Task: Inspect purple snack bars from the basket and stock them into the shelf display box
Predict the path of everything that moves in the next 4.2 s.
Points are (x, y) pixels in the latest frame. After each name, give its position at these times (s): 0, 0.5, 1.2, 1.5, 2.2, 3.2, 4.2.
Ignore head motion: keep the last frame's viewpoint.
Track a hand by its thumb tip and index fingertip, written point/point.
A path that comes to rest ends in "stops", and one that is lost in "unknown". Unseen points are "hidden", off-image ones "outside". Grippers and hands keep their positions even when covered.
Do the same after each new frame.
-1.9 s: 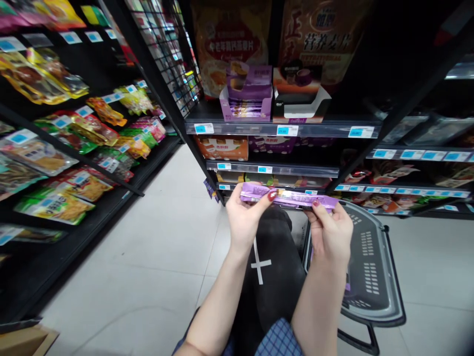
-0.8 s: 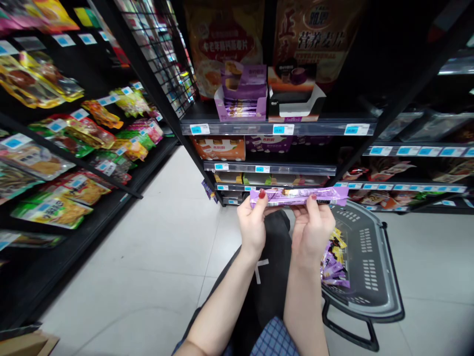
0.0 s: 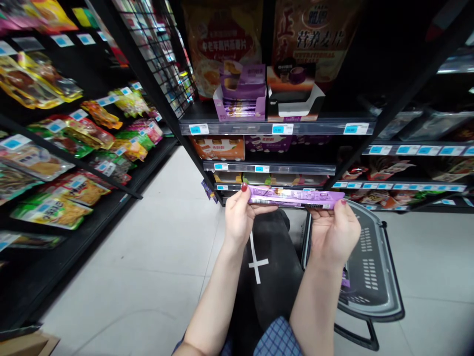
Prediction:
purple snack bar: (293, 198) (290, 201) (286, 202) (291, 201) (287, 202) (294, 201) (292, 235)
left hand: (253, 184)/(264, 190) (250, 190)/(267, 200) (252, 192)/(263, 180) (250, 186)/(260, 180) (262, 202)/(251, 189) (259, 188)/(259, 184) (295, 246)/(283, 246)
right hand: (339, 195)/(332, 197) (330, 196)/(325, 195) (321, 198)/(320, 194) (335, 199)/(333, 190) (320, 210)/(338, 196) (314, 197)/(330, 188) (304, 198)/(302, 206)

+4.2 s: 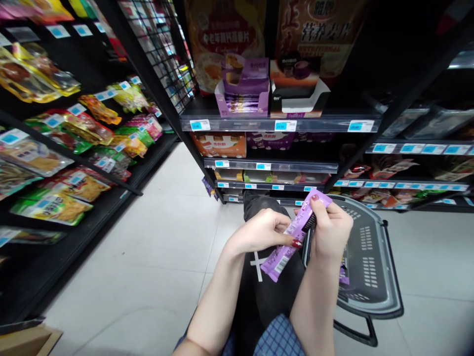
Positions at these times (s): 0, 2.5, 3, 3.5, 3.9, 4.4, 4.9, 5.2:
purple snack bar: hidden (247, 75) (293, 186) (305, 199) (293, 194) (291, 200) (290, 199) (294, 199)
left hand: (299, 245)/(287, 244) (249, 41)/(250, 58) (286, 197)/(281, 191) (272, 194)/(264, 184) (287, 212)/(289, 188) (272, 194)/(259, 186) (265, 190)/(251, 184) (261, 191)/(255, 179)
right hand: (309, 196)/(307, 204) (337, 203)/(333, 208) (314, 162)/(301, 171) (326, 196)/(326, 191) (303, 184)/(290, 186) (308, 185)/(304, 188) (334, 187)/(306, 185) (350, 192)/(317, 185)

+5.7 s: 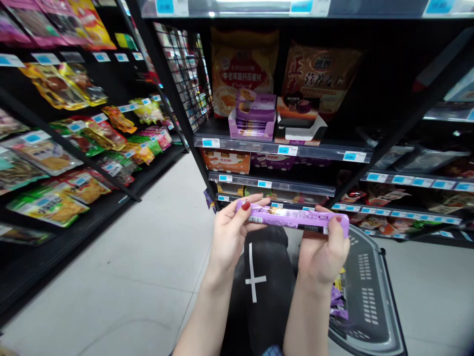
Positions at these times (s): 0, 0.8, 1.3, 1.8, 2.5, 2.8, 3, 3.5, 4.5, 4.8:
purple snack bar: (294, 218) (304, 223) (298, 224) (299, 236) (313, 240) (320, 216) (313, 218) (303, 215) (292, 219) (284, 224)
left hand: (252, 200)/(262, 195) (274, 230)/(276, 220) (278, 245)/(279, 228) (279, 274)/(284, 261) (296, 255)/(300, 254) (289, 237)/(285, 221) (287, 234)/(284, 216) (277, 209)/(270, 197) (273, 225)/(272, 213) (266, 225)/(266, 218)
right hand: (336, 213)/(321, 209) (330, 221)/(344, 211) (323, 212)/(343, 202) (317, 212)/(330, 205) (348, 218)/(362, 212) (380, 229)/(357, 207) (350, 225)/(342, 208) (332, 214)/(326, 211) (319, 221)/(328, 206) (308, 232)/(311, 222)

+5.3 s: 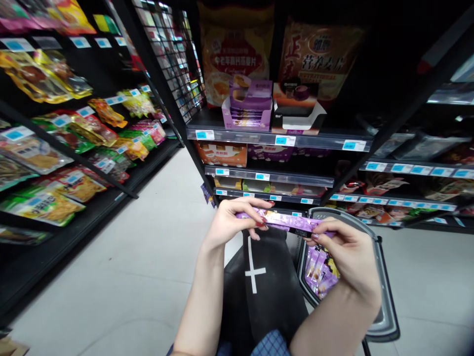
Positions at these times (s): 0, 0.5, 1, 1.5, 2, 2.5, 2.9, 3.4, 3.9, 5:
purple snack bar: (283, 221) (283, 222) (286, 215) (297, 216) (295, 218) (289, 202) (287, 201) (278, 217) (284, 230) (282, 215)
left hand: (263, 224)/(262, 223) (264, 224)/(262, 225) (268, 216)/(250, 201) (261, 206)/(260, 208) (263, 223)/(265, 214) (256, 197)/(250, 190) (255, 190)/(256, 189) (264, 201)/(271, 193) (273, 207)/(282, 191) (280, 210)/(291, 198)
right hand: (312, 232)/(314, 232) (314, 230)/(313, 235) (308, 217)/(334, 221) (329, 219)/(348, 221) (324, 217)/(342, 218) (315, 210)/(333, 210) (318, 208)/(329, 204) (288, 220)/(290, 209) (285, 208)/(280, 208) (297, 202)/(290, 208)

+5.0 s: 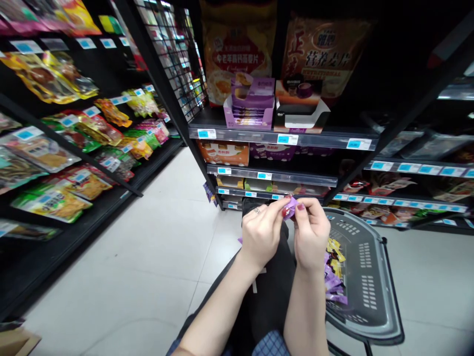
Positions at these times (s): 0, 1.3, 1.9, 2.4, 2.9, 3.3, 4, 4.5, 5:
purple snack bar: (283, 216) (268, 225) (257, 220) (242, 217) (253, 209) (259, 210) (256, 194) stops
left hand: (281, 210)/(292, 198) (260, 196)/(260, 209) (246, 190)/(246, 199) (222, 183)/(224, 194) (248, 195)/(246, 189) (266, 215)/(251, 195) (258, 194)/(235, 183) (256, 193)/(236, 184) (275, 206)/(253, 190)
right hand: (298, 203)/(291, 208) (262, 224)/(262, 215) (244, 228)/(250, 222) (248, 237)/(242, 231) (260, 228)/(256, 218) (267, 225)/(264, 219) (284, 207)/(289, 205) (284, 208)/(289, 212) (281, 211)/(293, 212)

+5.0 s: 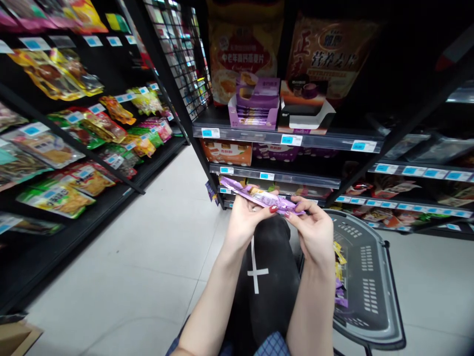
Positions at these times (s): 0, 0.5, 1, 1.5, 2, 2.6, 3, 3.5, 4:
purple snack bar: (262, 198) (260, 194) (268, 197) (273, 199) (289, 201) (298, 205) (289, 202) (291, 203) (301, 207)
left hand: (280, 207)/(258, 190) (263, 193)/(255, 192) (268, 195)/(266, 200) (257, 190)/(258, 185) (255, 189)/(262, 188) (262, 190)/(269, 189) (255, 187)/(263, 187) (260, 189)/(266, 187) (271, 207)/(274, 192)
right hand: (286, 212)/(297, 213) (297, 206)/(312, 199) (299, 206)/(305, 204) (297, 206)/(304, 208) (316, 204)/(320, 206) (334, 204)/(329, 211) (333, 205)/(322, 205) (337, 203)/(325, 205) (343, 205)/(335, 205)

